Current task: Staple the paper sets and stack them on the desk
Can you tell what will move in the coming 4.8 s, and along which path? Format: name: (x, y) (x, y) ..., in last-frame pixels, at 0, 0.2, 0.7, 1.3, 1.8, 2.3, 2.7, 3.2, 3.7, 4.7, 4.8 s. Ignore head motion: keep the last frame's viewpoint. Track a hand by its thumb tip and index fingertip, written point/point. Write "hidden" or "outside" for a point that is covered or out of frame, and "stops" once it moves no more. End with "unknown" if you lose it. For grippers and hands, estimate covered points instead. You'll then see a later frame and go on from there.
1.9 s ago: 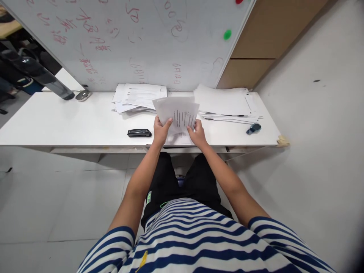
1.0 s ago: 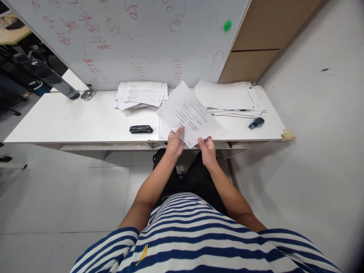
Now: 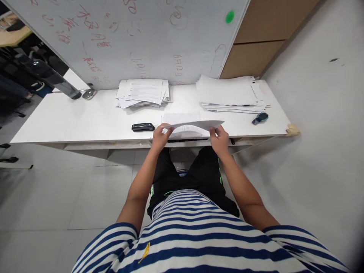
paper set with short centered text: (191, 124) (188, 122) (197, 130) (175, 138) (169, 140) (168, 140) (168, 141) (169, 141) (169, 141) (203, 133) (204, 131)
left hand: (173, 130)/(172, 129) (172, 130)/(170, 129) (153, 127)/(150, 121) (150, 132)/(147, 128) (152, 135)/(150, 128) (156, 115)/(154, 118) (157, 118)/(154, 118) (157, 119)/(154, 119) (157, 117)/(154, 118) (149, 123)/(146, 129) (149, 123)/(146, 129)
right hand: (210, 128)/(208, 130) (204, 127)/(204, 130) (212, 140)/(211, 140) (190, 143)/(188, 142) (182, 143)/(180, 143) (180, 145)/(180, 146) (180, 146)/(180, 147) (181, 146)/(180, 147) (179, 149)/(179, 149) (217, 142)/(216, 143) (218, 141)/(217, 141)

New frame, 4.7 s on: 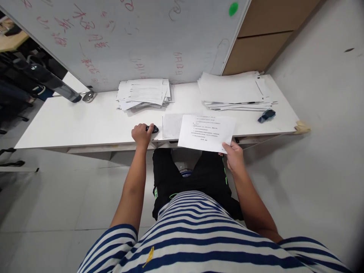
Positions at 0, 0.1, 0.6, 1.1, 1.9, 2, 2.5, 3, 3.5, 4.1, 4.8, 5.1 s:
black stapler: (150, 129) (150, 128) (149, 129) (151, 129) (151, 130) (151, 130) (150, 130) (150, 130) (150, 131) (151, 130) (140, 131) (140, 131)
paper set with short centered text: (206, 133) (208, 131) (183, 121) (185, 125) (184, 128) stops
paper set with dense printed text: hidden hidden hidden hidden (147, 90) (148, 90) (148, 94) (145, 86) (145, 93) (147, 82) (186, 114) (196, 128)
left hand: (150, 124)/(148, 130) (150, 124)/(148, 130) (150, 124)/(148, 130) (150, 125)/(149, 130) (152, 125)/(149, 132) (152, 125)/(149, 132) (152, 125)/(149, 132) (152, 125)/(149, 132) (153, 126)/(150, 132) (153, 125)/(149, 132) (155, 118)/(151, 112) (172, 121)/(171, 126)
right hand: (222, 142)/(221, 142) (223, 141)/(222, 141) (197, 125)/(196, 125) (200, 129)/(202, 126) (150, 106)/(149, 93) (151, 105)/(150, 95) (158, 97)/(157, 98) (152, 91)/(155, 91) (150, 97)/(155, 97) (157, 94)/(158, 96) (205, 102)/(201, 104) (210, 116)/(208, 113)

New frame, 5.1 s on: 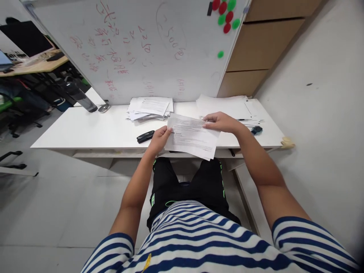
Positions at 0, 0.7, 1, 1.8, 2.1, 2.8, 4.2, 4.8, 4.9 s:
black stapler: (146, 136) (146, 136) (146, 136) (146, 136) (146, 136) (146, 135) (153, 139) stops
paper set with dense printed text: (192, 136) (190, 124) (187, 120) (185, 129) (185, 130) (195, 148) (176, 146) (175, 142) (175, 142)
left hand: (173, 128)/(172, 133) (172, 123)/(169, 126) (172, 123)/(168, 122) (175, 131)/(173, 129) (176, 133)/(174, 130) (161, 137)/(159, 134) (157, 143)/(154, 139) (154, 127)/(154, 133) (156, 126)/(156, 131)
right hand: (203, 126)/(202, 124) (208, 124)/(209, 122) (202, 120)/(205, 121) (194, 133)/(194, 130) (194, 133)/(194, 131) (204, 155)/(205, 151) (184, 150)/(185, 147) (186, 145)/(187, 143) (186, 144)/(186, 143)

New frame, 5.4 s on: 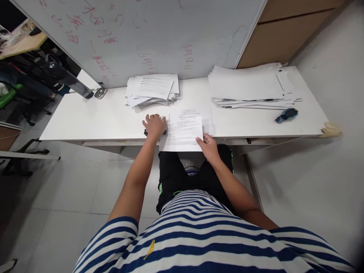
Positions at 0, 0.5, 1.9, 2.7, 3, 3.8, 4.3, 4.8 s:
paper set with dense printed text: (183, 133) (181, 134) (195, 119) (189, 127) (189, 124) (196, 118) stops
paper set with text and printed form: hidden hidden hidden hidden hidden (157, 84) (160, 87) (167, 83)
left hand: (164, 117)/(160, 116) (162, 115)/(159, 116) (156, 124)/(156, 127) (156, 124)/(157, 128) (156, 125)/(157, 128) (164, 104)/(159, 93) (158, 92)/(155, 91) (168, 85)/(165, 82)
right hand: (196, 137)/(196, 136) (194, 140)/(193, 140) (212, 124)/(211, 125) (198, 143)/(199, 135) (188, 136)/(186, 132) (225, 123)/(225, 118) stops

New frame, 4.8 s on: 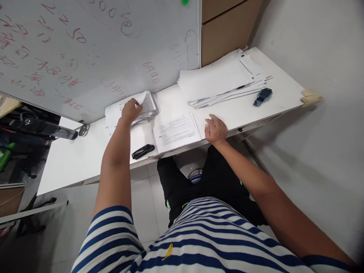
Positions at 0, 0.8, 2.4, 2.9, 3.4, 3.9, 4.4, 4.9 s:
paper set with text and printed form: (140, 105) (135, 103) (183, 185) (191, 184) (183, 168) (181, 170) (177, 165) (183, 166)
left hand: (142, 106)/(139, 104) (145, 111)/(138, 104) (176, 167)/(185, 164) unknown
right hand: (206, 125)/(204, 120) (206, 125)/(204, 120) (200, 169)/(190, 165) (205, 199)/(199, 179) (203, 166)/(199, 153) (204, 163)/(194, 158) (214, 170)/(200, 144) (209, 159)/(207, 156)

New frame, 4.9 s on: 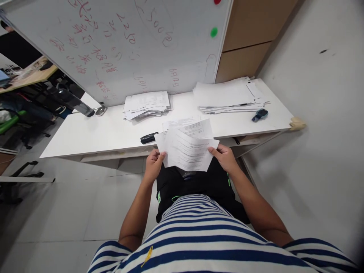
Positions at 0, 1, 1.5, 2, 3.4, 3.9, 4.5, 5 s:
paper set with text and printed form: (187, 146) (189, 168) (188, 169) (188, 166) (182, 120) (186, 140) (173, 146) (172, 140)
left hand: (165, 152)/(163, 155) (175, 168)/(173, 163) (174, 169)/(171, 162) (175, 168)/(172, 161) (168, 124)/(161, 118) (155, 140)/(152, 136) (154, 140)/(153, 135) (162, 126)/(157, 122)
right hand: (208, 148)/(207, 149) (205, 160)/(206, 170) (205, 161)/(204, 166) (205, 162)/(204, 166) (200, 126)/(198, 126) (200, 145)/(198, 143) (183, 146)/(182, 144) (184, 142)/(183, 140)

